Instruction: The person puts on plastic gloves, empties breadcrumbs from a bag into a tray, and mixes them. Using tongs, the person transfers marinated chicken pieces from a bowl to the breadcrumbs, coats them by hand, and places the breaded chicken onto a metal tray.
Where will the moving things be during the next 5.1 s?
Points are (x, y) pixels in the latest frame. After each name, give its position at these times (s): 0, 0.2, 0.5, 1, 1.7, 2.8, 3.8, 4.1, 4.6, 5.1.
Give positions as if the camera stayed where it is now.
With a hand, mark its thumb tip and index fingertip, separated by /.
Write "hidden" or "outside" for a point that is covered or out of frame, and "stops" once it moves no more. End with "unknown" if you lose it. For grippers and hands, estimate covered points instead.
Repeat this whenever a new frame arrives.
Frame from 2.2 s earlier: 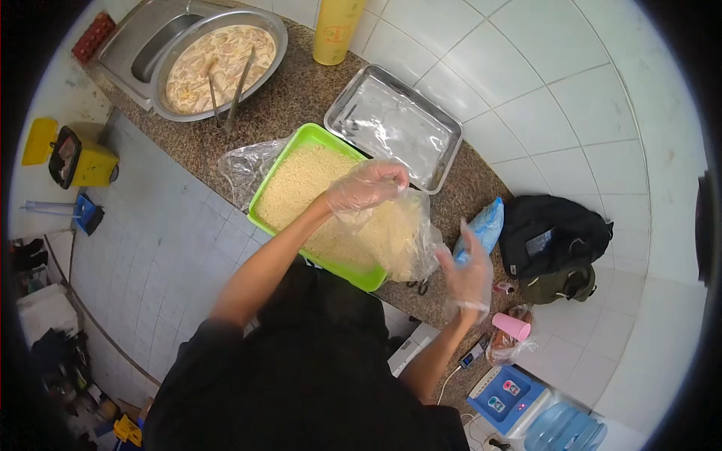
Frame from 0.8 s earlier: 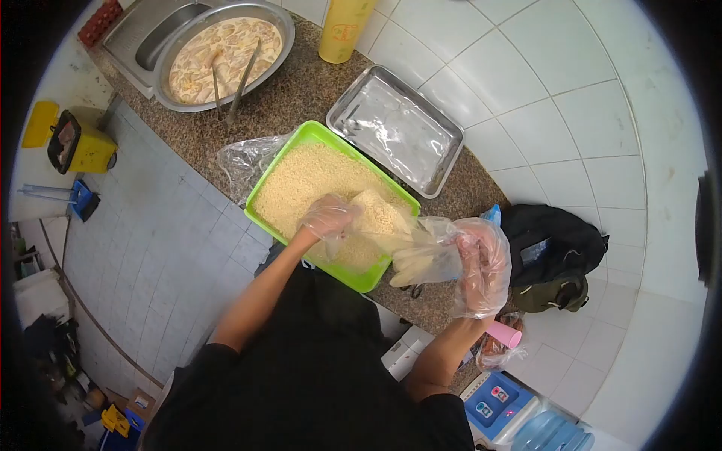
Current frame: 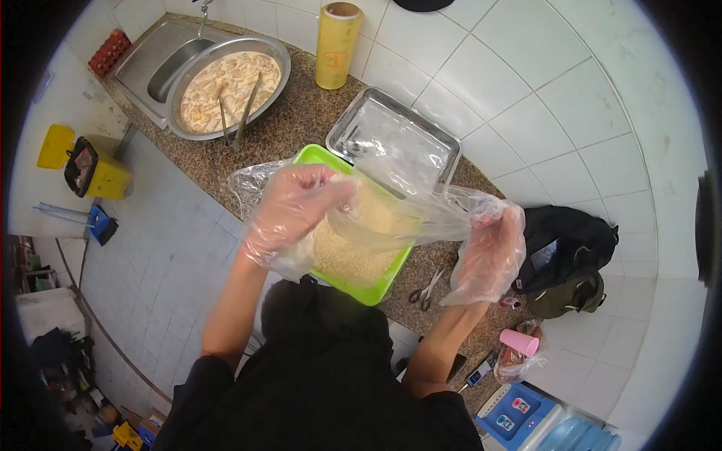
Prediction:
clear plastic bag of breadcrumbs: (384, 216) (384, 215) (380, 220) (345, 196) (456, 231) stops
left hand: (352, 186)/(347, 201) (362, 160)/(367, 175) (374, 152)/(368, 177) (441, 159)/(413, 174) (345, 222)/(332, 193) (297, 209)/(304, 201) (301, 226)/(303, 220) (307, 240)/(310, 231) (319, 266)/(320, 261) (323, 268)/(323, 266)
right hand: (508, 208)/(499, 213) (491, 207)/(491, 212) (493, 221)/(502, 194) (396, 195)/(421, 162) (548, 198)/(537, 205) (353, 252)/(354, 244) (317, 255)/(319, 253) (385, 262)/(386, 259) (350, 282)/(353, 280) (343, 284)/(340, 281)

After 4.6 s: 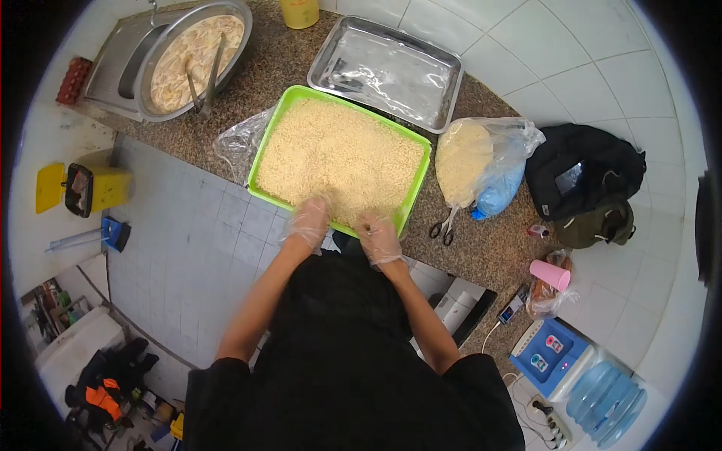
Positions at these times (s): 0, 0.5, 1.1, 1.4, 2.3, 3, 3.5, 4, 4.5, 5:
left hand: (323, 213)/(324, 208) (329, 215)/(328, 212) (316, 212)/(318, 203) (312, 219)/(313, 206) (336, 172)/(350, 180) (262, 195)/(279, 203) (250, 196)/(264, 207) (260, 182)/(275, 187) (274, 173)/(283, 181) (271, 165)/(278, 170)
right hand: (359, 225)/(364, 222) (352, 228)/(349, 225) (341, 224)/(336, 212) (343, 228)/(336, 220) (369, 179)/(365, 169) (319, 174)/(317, 173) (297, 171)/(299, 170) (349, 157)/(346, 152) (316, 160)/(315, 160) (312, 153)/(313, 154)

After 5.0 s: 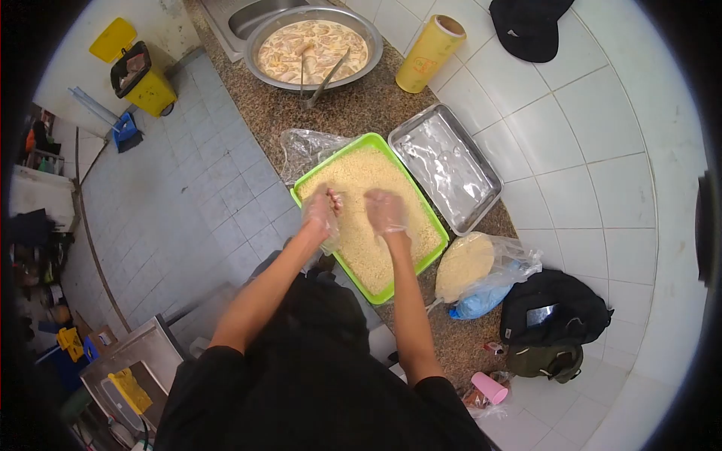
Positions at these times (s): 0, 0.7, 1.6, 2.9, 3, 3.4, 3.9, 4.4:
left hand: (326, 184)/(331, 192) (327, 177)/(330, 193) (382, 167)/(389, 184) (107, 231)/(109, 234) (108, 237)/(109, 241) (109, 122)/(119, 124) (182, 198)/(186, 198) (313, 216)/(327, 195)
right hand: (367, 197)/(366, 197) (376, 151)/(376, 152) (408, 187)/(392, 177) (147, 65)/(142, 75) (124, 48)/(121, 65) (125, 57)/(104, 71) (284, 155)/(311, 155) (358, 187)/(379, 183)

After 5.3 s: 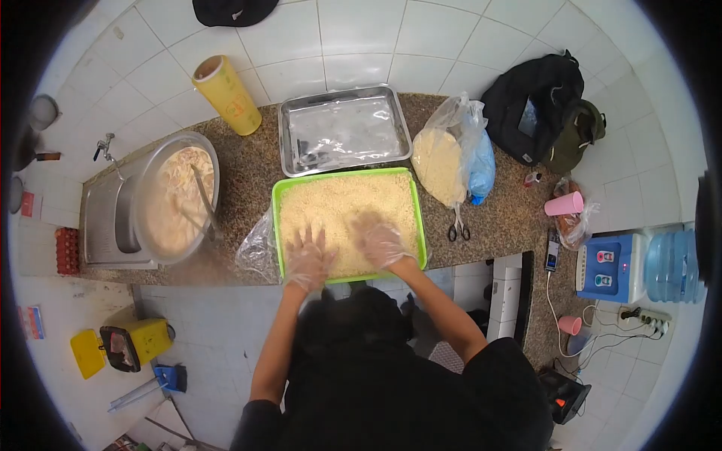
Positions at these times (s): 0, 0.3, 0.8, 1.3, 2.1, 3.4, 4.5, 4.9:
left hand: (334, 252)/(321, 227) (306, 262)/(302, 260) (295, 273)/(291, 260) (277, 281)/(271, 271) (266, 284)/(261, 277) (275, 243)/(292, 236) (154, 352)/(155, 352) (117, 356)/(116, 350)
right hand: (361, 239)/(359, 219) (400, 188)/(397, 183) (349, 227)/(347, 217) (292, 244)/(291, 243) (302, 276)/(298, 276) (296, 256)/(291, 247) (310, 216)/(316, 207) (292, 214)/(298, 196)

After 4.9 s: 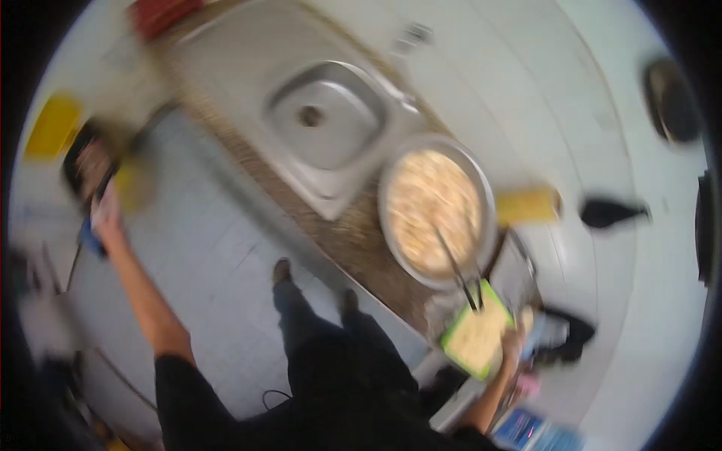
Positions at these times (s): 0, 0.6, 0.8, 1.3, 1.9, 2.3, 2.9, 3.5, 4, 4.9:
metal tongs: (460, 271) (469, 238) (506, 256) (500, 263) (503, 262) (472, 270) (504, 245) (480, 266) (530, 320) (484, 273)
large steel bowl of marinated chicken: (435, 211) (435, 211) (435, 211) (446, 219) (445, 216) (443, 215) (444, 218) (457, 235) (456, 233) (453, 231)
marinated chicken piece: hidden hidden hidden hidden hidden hidden hidden (422, 217) (489, 268) (476, 317)
left hand: (104, 190)/(109, 178) (361, 262)/(348, 249) (390, 216)/(371, 197) (409, 214)/(388, 194) (409, 220)/(388, 203) (407, 220)/(386, 202) (406, 229)/(389, 209) (422, 263)/(402, 250) (416, 253)/(404, 244) (415, 247)/(409, 250)
right hand: (511, 323)/(518, 317) (470, 257)/(480, 250) (499, 262)/(507, 262) (500, 270)/(505, 278) (512, 273)/(514, 281) (485, 281)/(495, 286) (507, 257)/(512, 267) (486, 282)/(489, 284) (534, 340)/(535, 342) (484, 287)/(494, 289)

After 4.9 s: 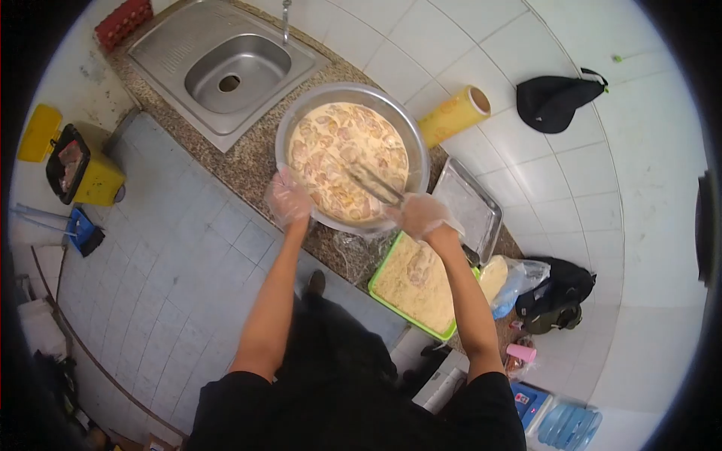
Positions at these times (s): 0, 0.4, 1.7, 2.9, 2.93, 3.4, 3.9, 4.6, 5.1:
metal tongs: (389, 194) (413, 181) (468, 266) (423, 198) (417, 209) (426, 208) (501, 264) (433, 233) (431, 205)
marinated chicken piece: hidden hidden (431, 222) (406, 266) stops
marinated chicken piece: hidden hidden hidden hidden hidden (392, 183) (466, 222) (460, 250) (453, 271)
right hand: (384, 206)/(408, 214) (410, 193)/(422, 199) (472, 287)/(480, 292) (423, 213)/(437, 217) (417, 219)/(431, 222) (428, 216)/(440, 227) (507, 277)/(510, 293) (431, 245)/(447, 245) (432, 217)/(442, 220)

